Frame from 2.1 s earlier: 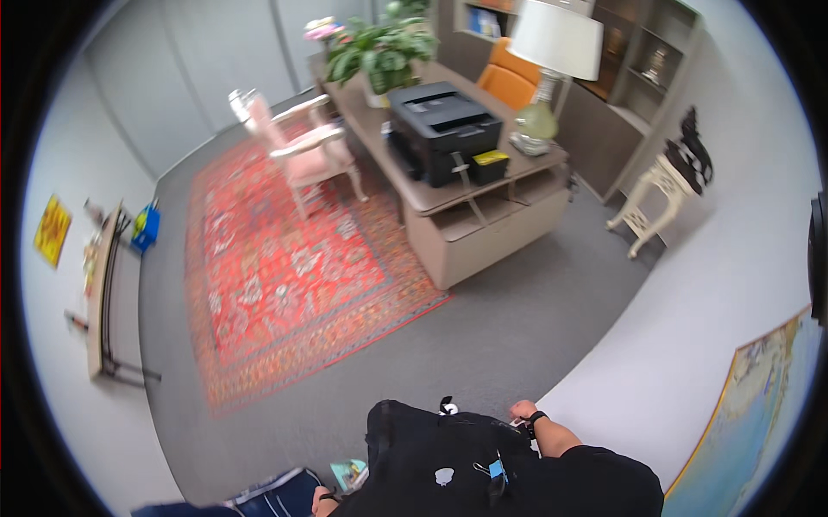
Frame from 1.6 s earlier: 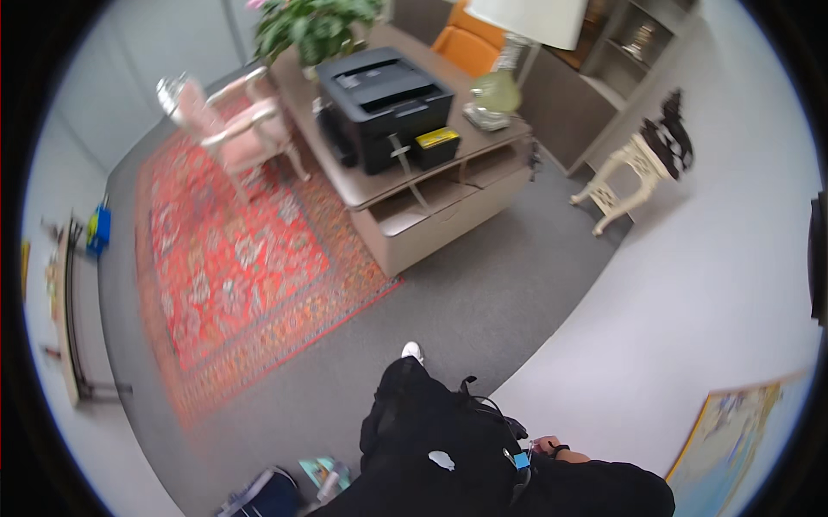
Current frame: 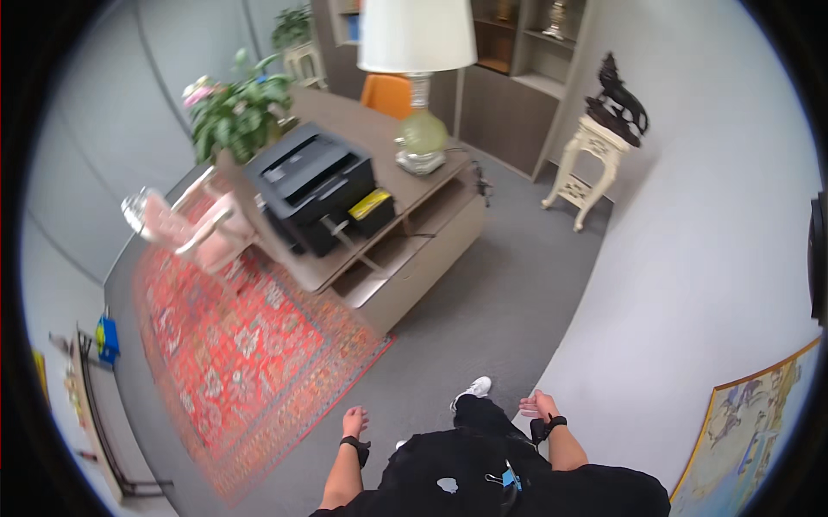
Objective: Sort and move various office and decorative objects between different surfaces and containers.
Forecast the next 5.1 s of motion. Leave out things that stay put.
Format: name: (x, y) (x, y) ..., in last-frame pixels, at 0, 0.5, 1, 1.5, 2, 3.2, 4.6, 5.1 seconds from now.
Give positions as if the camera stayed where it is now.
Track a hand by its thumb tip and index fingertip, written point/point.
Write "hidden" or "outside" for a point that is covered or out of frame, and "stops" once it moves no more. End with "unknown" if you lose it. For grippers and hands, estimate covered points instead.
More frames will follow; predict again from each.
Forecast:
orange and white office chair: (387, 96) (387, 96) (387, 96) (387, 96) (387, 96) (384, 93) (384, 74) (371, 69)
left hand: (359, 407)/(362, 407) (407, 368)/(406, 372) (445, 301)/(441, 303) (493, 191)/(491, 197) (476, 139)/(470, 140) (424, 93)/(411, 93) (424, 77)/(423, 79) (403, 68)/(401, 70)
right hand: (534, 391)/(530, 403) (555, 375)/(550, 376) (592, 307)/(588, 309) (562, 293)/(562, 297) (549, 169)/(551, 171) (403, 60)/(389, 62) (354, 63)/(360, 69) (345, 58)/(351, 63)

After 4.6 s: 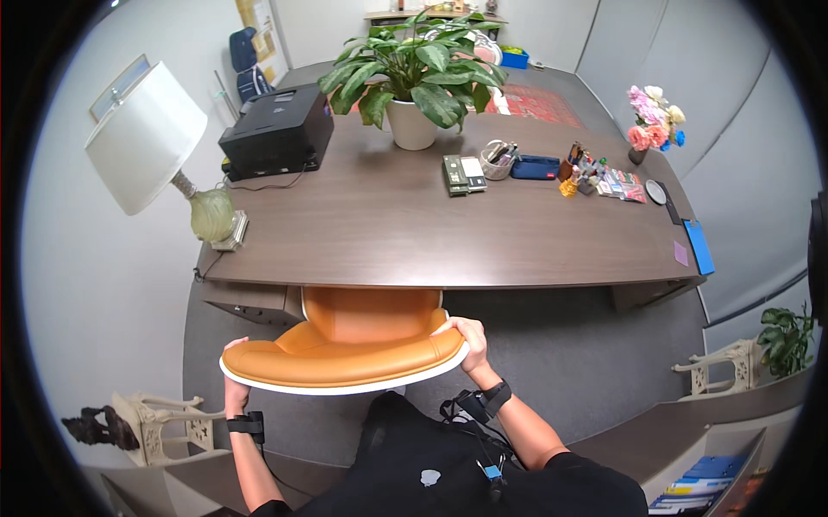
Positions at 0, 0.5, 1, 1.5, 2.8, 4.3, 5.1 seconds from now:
orange and white office chair: (356, 346) (439, 372) (539, 377) (566, 361) (589, 306) hidden hidden
left hand: (251, 356)/(243, 339) (323, 387)/(311, 367) (445, 402)/(441, 384) (483, 381)/(490, 368) (521, 290)/(528, 277) (314, 459)/(314, 459) (201, 404)/(204, 409)
right hand: (462, 322)/(441, 334) (555, 351)/(531, 362) (636, 358)/(628, 354) (647, 351)/(648, 347) (668, 272)/(664, 268) (401, 355)/(403, 354) (218, 296)/(224, 298)

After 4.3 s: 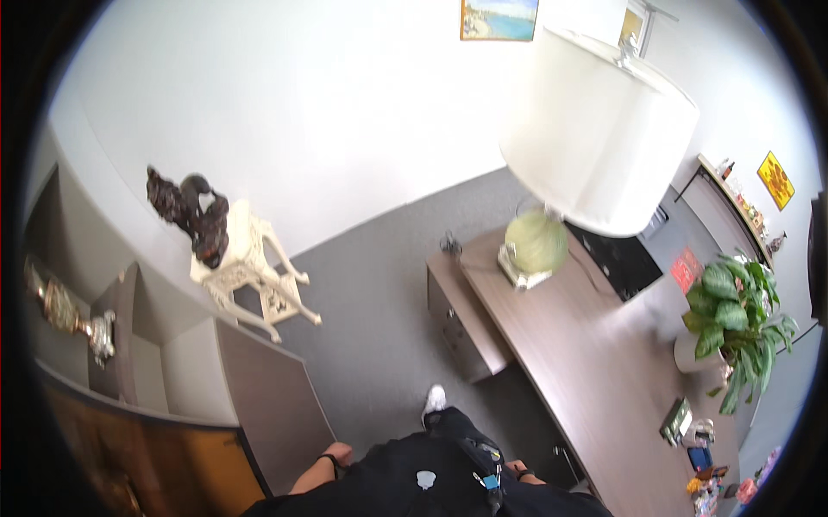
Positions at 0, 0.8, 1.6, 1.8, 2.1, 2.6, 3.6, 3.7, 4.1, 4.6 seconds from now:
left hand: (353, 453)/(352, 452) (319, 303)/(316, 308) (415, 175)/(413, 180) (410, 191)/(408, 194) (438, 182)/(435, 185) (545, 158)/(543, 161) (595, 187)/(593, 187) (602, 187)/(599, 187) (662, 197)/(658, 199) (663, 200)/(657, 199)
right hand: (501, 471)/(502, 471) (442, 266)/(444, 273) (463, 287)/(461, 293) (484, 252)/(482, 257) (513, 225)/(511, 229) (516, 238)/(513, 242) (642, 245)/(637, 246) (645, 245)/(641, 246) (653, 259)/(650, 264) (694, 267)/(690, 273)

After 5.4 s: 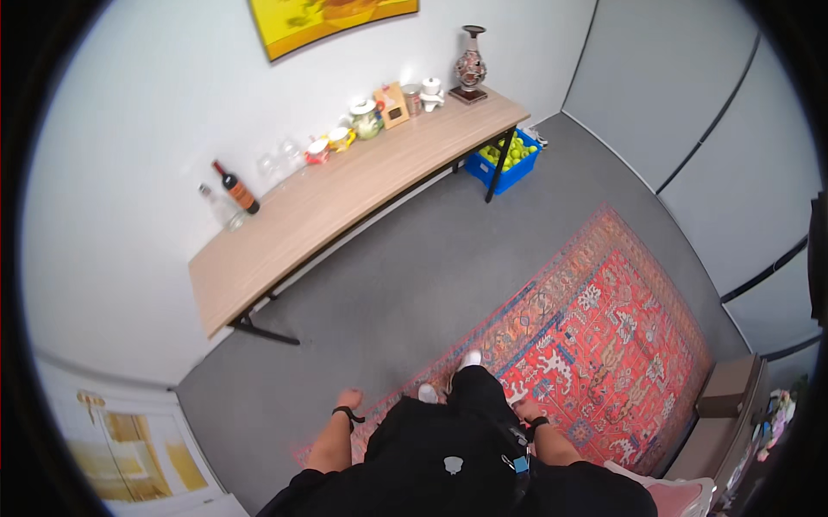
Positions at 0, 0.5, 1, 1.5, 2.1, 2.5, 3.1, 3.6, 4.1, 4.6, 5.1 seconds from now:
brown patterned vase: (471, 67) (471, 67) (471, 67) (471, 67) (481, 71) (494, 73) (497, 74) (495, 67) (482, 77) (473, 115) (488, 126)
left hand: (362, 392)/(359, 395) (380, 321)/(380, 328) (401, 208)/(402, 212) (452, 133)/(452, 134) (467, 110)/(465, 113) (486, 80)/(482, 79) (514, 78)/(499, 66) (506, 84)/(487, 63) (479, 99)/(452, 83) (456, 126)/(423, 125) (448, 143)/(451, 148)
right hand: (512, 406)/(515, 410) (528, 353)/(526, 358) (513, 179)/(510, 183) (495, 90)/(495, 86) (477, 71)/(474, 65) (503, 79)/(494, 78) (506, 91)/(498, 89) (487, 92)/(482, 89) (496, 88)/(496, 82) (488, 112)/(490, 114) (507, 113)/(512, 115)

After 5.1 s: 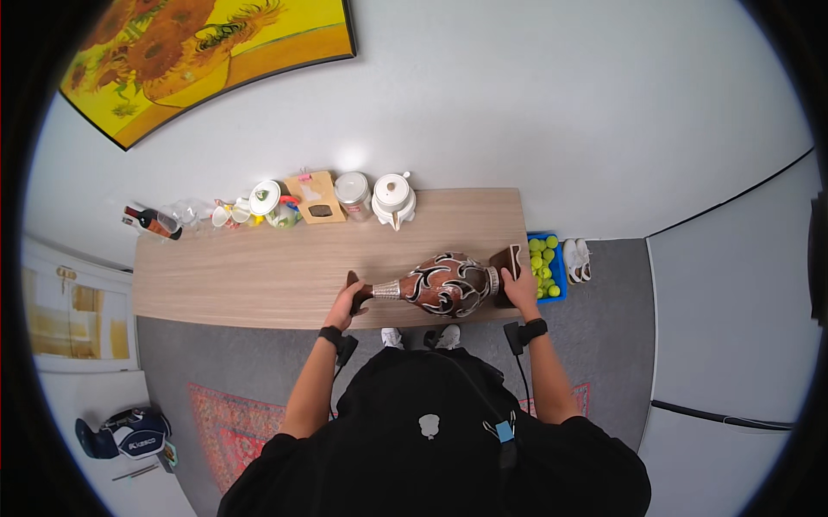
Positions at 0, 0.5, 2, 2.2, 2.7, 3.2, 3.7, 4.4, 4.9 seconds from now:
brown patterned vase: (442, 284) (455, 281) (453, 280) (452, 280) (452, 279) (450, 282) (449, 283) (466, 284) (463, 288)
left hand: (360, 283)/(368, 286) (377, 288)/(381, 288) (379, 288)/(374, 287) (374, 292)/(369, 287) (365, 332)/(351, 304) (362, 336)/(353, 309) (363, 337)/(354, 310) (327, 229)/(324, 209) (315, 199)/(315, 189)
right hand: (503, 269)/(513, 270) (512, 263)/(521, 266) (510, 263)/(524, 263) (506, 270)/(524, 267) (508, 268)/(529, 251) (507, 269)/(522, 255) (507, 269)/(522, 258) (522, 273)/(542, 261) (519, 275)/(538, 263)

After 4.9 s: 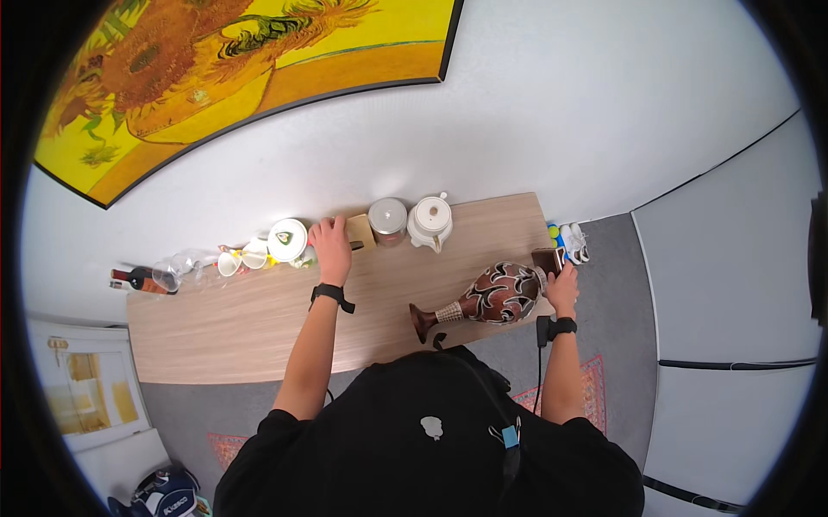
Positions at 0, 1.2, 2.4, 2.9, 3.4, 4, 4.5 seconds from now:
brown paper pouch: (353, 233) (413, 276) (382, 279) stops
silver tin canister: (388, 221) (388, 221) (395, 214) (375, 226) (377, 236) (377, 240) (380, 233)
white ceramic teapot top: (432, 215) (432, 215) (431, 212) (429, 212) (435, 207) (476, 232) (478, 237)
left hand: (343, 228)/(342, 218) (372, 282)/(372, 274) (408, 225)/(392, 194) (377, 227)/(344, 219) (368, 241)/(345, 242) (370, 254)/(343, 248) (340, 325)/(310, 325)
right hand: (550, 273)/(565, 259) (551, 274)/(566, 259) (429, 233)/(435, 192) (425, 234)/(421, 199) (432, 227)/(434, 192) (469, 241)/(476, 213) (473, 253)/(475, 222)

